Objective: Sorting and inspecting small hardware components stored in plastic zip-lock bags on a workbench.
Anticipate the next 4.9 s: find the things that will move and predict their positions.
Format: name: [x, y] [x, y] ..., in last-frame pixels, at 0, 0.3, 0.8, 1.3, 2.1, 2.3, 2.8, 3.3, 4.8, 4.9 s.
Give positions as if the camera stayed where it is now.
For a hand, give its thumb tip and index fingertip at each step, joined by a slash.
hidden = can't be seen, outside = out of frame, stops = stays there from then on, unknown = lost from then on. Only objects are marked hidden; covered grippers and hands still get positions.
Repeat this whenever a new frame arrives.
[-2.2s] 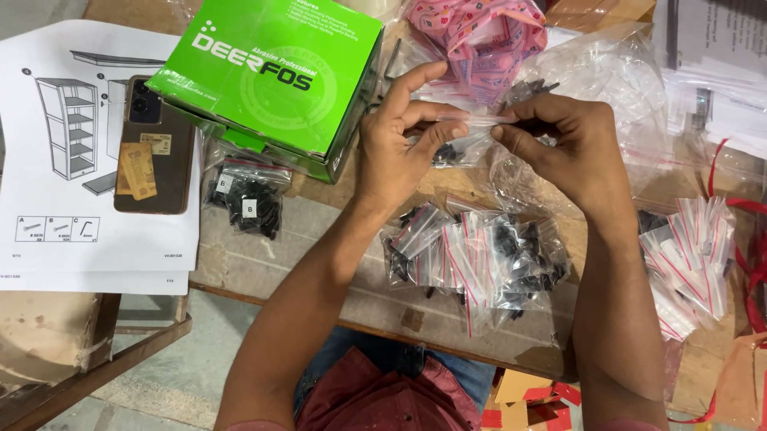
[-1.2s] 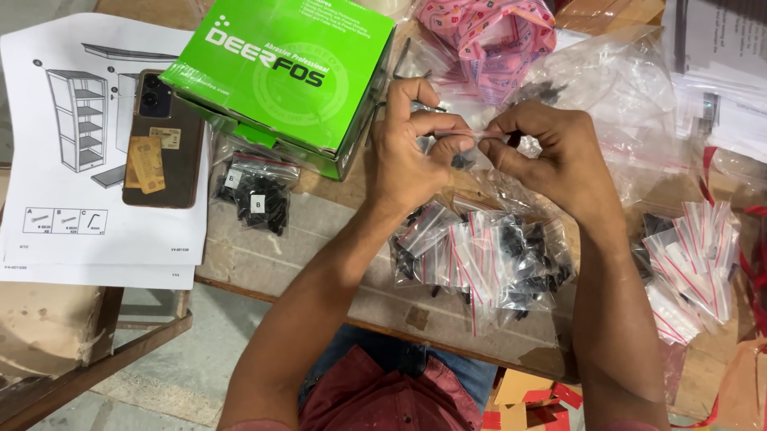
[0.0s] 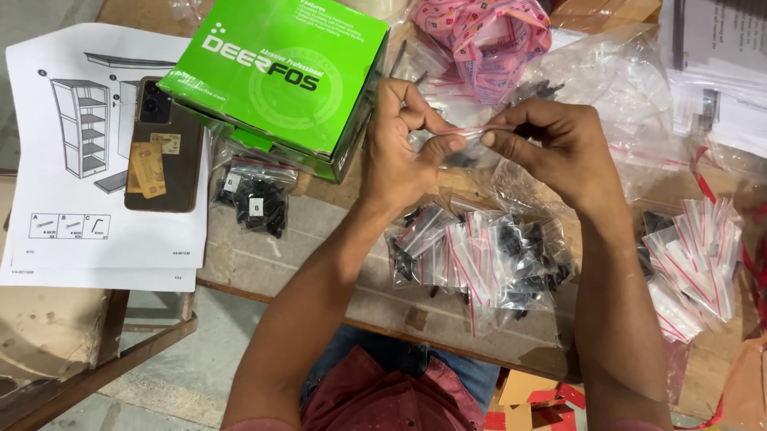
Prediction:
small clear zip-lock bag: [470, 138] [474, 138] [468, 134] [519, 129] [516, 129] [512, 135] [623, 211] [693, 251] hidden hidden
pink patterned plastic bag: [483, 41] [483, 41] [483, 41] [483, 41] [483, 41] [483, 41] [483, 41] [483, 41] outside [466, 1]
left hand: [467, 136]/[423, 106] [472, 138]/[428, 96] [478, 143]/[434, 92] [492, 164]/[472, 101] [502, 184]/[502, 118] [492, 162]/[495, 142] [503, 170]/[507, 157] [502, 160]/[501, 146] [502, 184]/[505, 173] [502, 185]/[504, 175]
right hand: [491, 140]/[493, 132] [489, 136]/[502, 134] [490, 142]/[492, 139] [543, 130]/[544, 125] [530, 135]/[529, 136] [501, 154]/[517, 121] [619, 219]/[608, 212] [583, 251]/[591, 226] [495, 14]/[487, 12] [481, 10]/outside

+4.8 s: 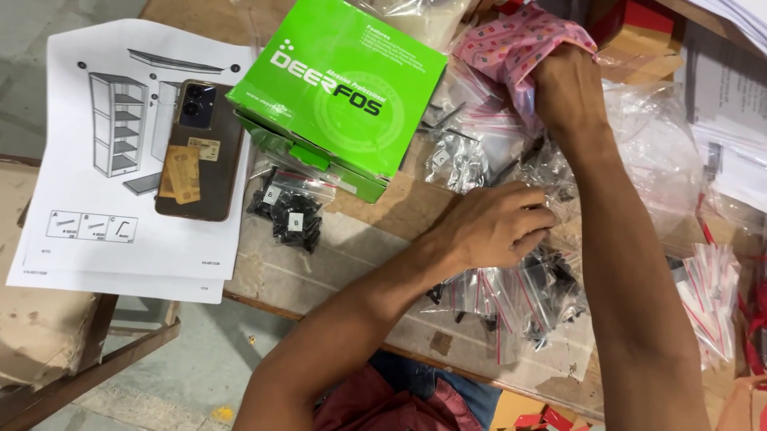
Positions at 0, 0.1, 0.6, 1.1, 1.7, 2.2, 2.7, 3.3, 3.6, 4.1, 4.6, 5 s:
small clear zip-lock bag: hidden hidden [591, 61] [522, 188] [533, 196] [534, 194] [534, 195] [527, 188] [529, 185] [527, 188] [520, 191] [518, 192]
pink patterned plastic bag: [518, 50] [522, 56] [523, 95] stops
left hand: [542, 234]/[547, 224] [542, 235]/[545, 226] [552, 209]/[539, 180] [518, 177]/[516, 156] [546, 191]/[531, 173] [532, 178]/[537, 169] [528, 178]/[534, 163] [531, 178]/[521, 170] [521, 178]/[513, 169] [524, 203]/[546, 142] [512, 206]/[534, 152] [503, 203]/[523, 157]
right hand: [540, 68]/[533, 65] [534, 66]/[526, 52] [647, 79]/[636, 81] [526, 203]/[529, 169] [534, 188]/[540, 182] [522, 194]/[534, 189] [524, 194]/[531, 186] [533, 183]/[535, 170] [543, 176]/[546, 165] [539, 187]/[539, 175] [538, 186]/[542, 177] [636, 197]/[606, 176]

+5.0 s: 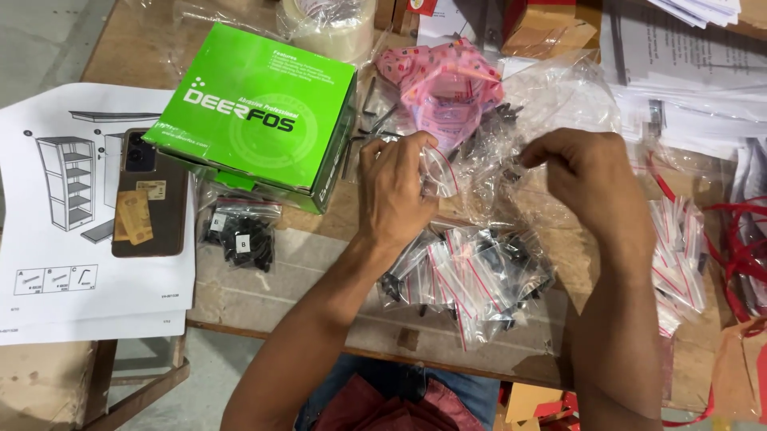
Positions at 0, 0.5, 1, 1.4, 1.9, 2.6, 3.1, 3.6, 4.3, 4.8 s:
large clear plastic bag of screws: [545, 126] [541, 133] [539, 135] [538, 132] [536, 129] [519, 137] [537, 145] [539, 143] [541, 151] [534, 152]
handful of black screws: hidden hidden hidden hidden hidden hidden hidden [543, 118] [555, 127] [550, 136]
right hand: [554, 158]/[523, 144] [523, 136]/[514, 122] [514, 118]/[514, 134] [531, 103]/[524, 113] [509, 133]/[501, 121] [504, 133]/[502, 133] [509, 103]/[513, 101] [547, 94]/[543, 96] [590, 127]/[576, 118] [558, 112]/[548, 100]

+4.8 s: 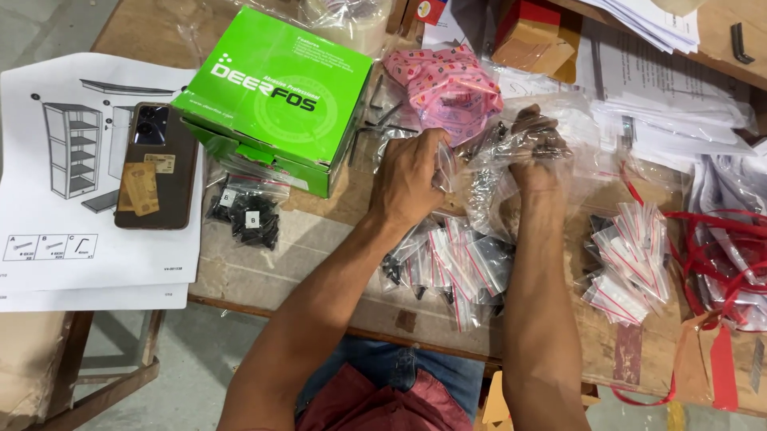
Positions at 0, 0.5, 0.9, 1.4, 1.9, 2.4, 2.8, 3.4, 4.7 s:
large clear plastic bag of screws: [527, 156] [528, 156] [525, 158] [536, 145] [542, 152] [588, 136] stops
handful of black screws: [542, 141] [542, 141] [535, 152] [512, 182] [508, 171] [504, 158] [501, 146] hidden hidden
left hand: [449, 173]/[444, 139] [439, 177]/[446, 138] [442, 179]/[447, 138] [453, 193]/[446, 139] [430, 165]/[435, 133] [454, 171]/[453, 136] [470, 173]/[447, 138] [463, 173]/[457, 142] [455, 171]/[451, 147]
right hand: [549, 120]/[541, 110] [559, 120]/[547, 111] [552, 125]/[543, 127] [513, 158]/[512, 173] [446, 212]/[455, 208] [538, 118]/[539, 137] [502, 114]/[490, 141] [471, 146]/[452, 146] [485, 130]/[473, 150]

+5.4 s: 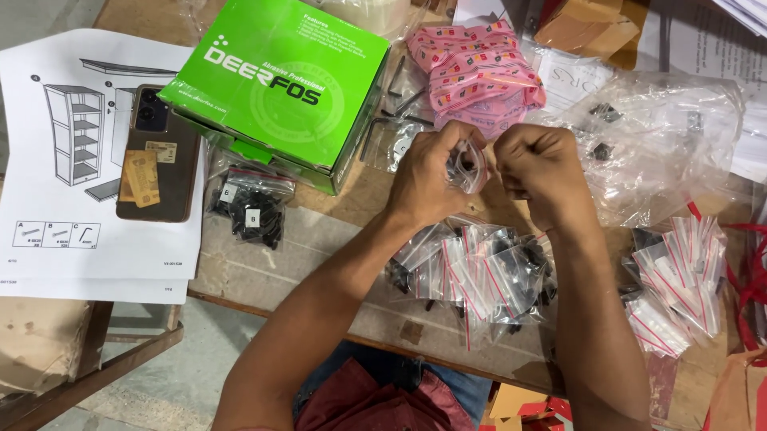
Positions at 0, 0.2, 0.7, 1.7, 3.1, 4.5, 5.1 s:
small clear zip-lock bag: [466, 166] [464, 163] [465, 170] [465, 169] [458, 162] [433, 171] [461, 173]
handful of black screws: hidden [529, 148] [526, 144] [522, 137] hidden [542, 135] hidden
left hand: [481, 175]/[476, 141] [483, 171]/[476, 142] [485, 171]/[476, 142] [492, 176]/[478, 147] [487, 166]/[478, 144] [427, 114]/[459, 120] [479, 178]/[471, 143]
right hand: [504, 127]/[500, 163] [536, 117]/[510, 137] [501, 136]/[474, 150] [544, 102]/[502, 104] [503, 133]/[485, 127] [591, 88]/[520, 132] [512, 150]/[498, 170]

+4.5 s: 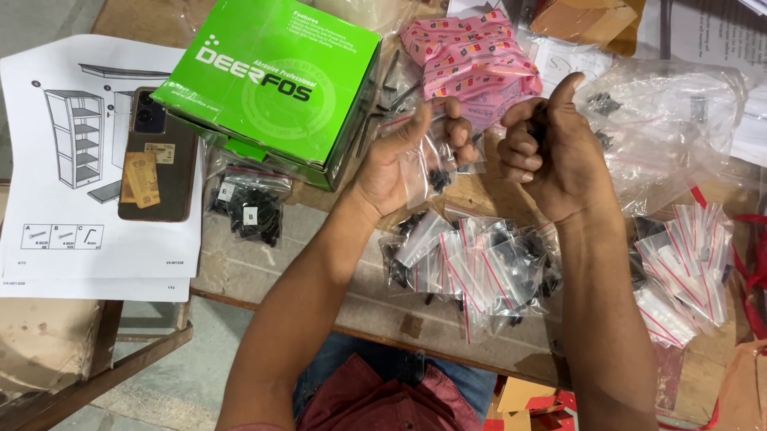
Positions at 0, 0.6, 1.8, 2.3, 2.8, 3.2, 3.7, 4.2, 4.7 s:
small clear zip-lock bag: [428, 165] [458, 166] [454, 161] [456, 160] [455, 158] [456, 158] [458, 159] [456, 162] [456, 166]
handful of black screws: [538, 126] hidden hidden hidden [513, 134] [514, 138] [504, 142] [503, 158] [504, 151]
left hand: [420, 107]/[453, 113] [478, 171]/[468, 136] [476, 169]/[469, 143] [477, 167]/[472, 137] [486, 167]/[470, 145] stops
right hand: [587, 76]/[516, 123] [507, 141]/[495, 162] [494, 135]/[473, 140] [483, 132]/[455, 136] [520, 131]/[497, 97] [522, 120]/[498, 98] [515, 116]/[493, 111] [517, 120]/[498, 139] [471, 143]/[469, 144]

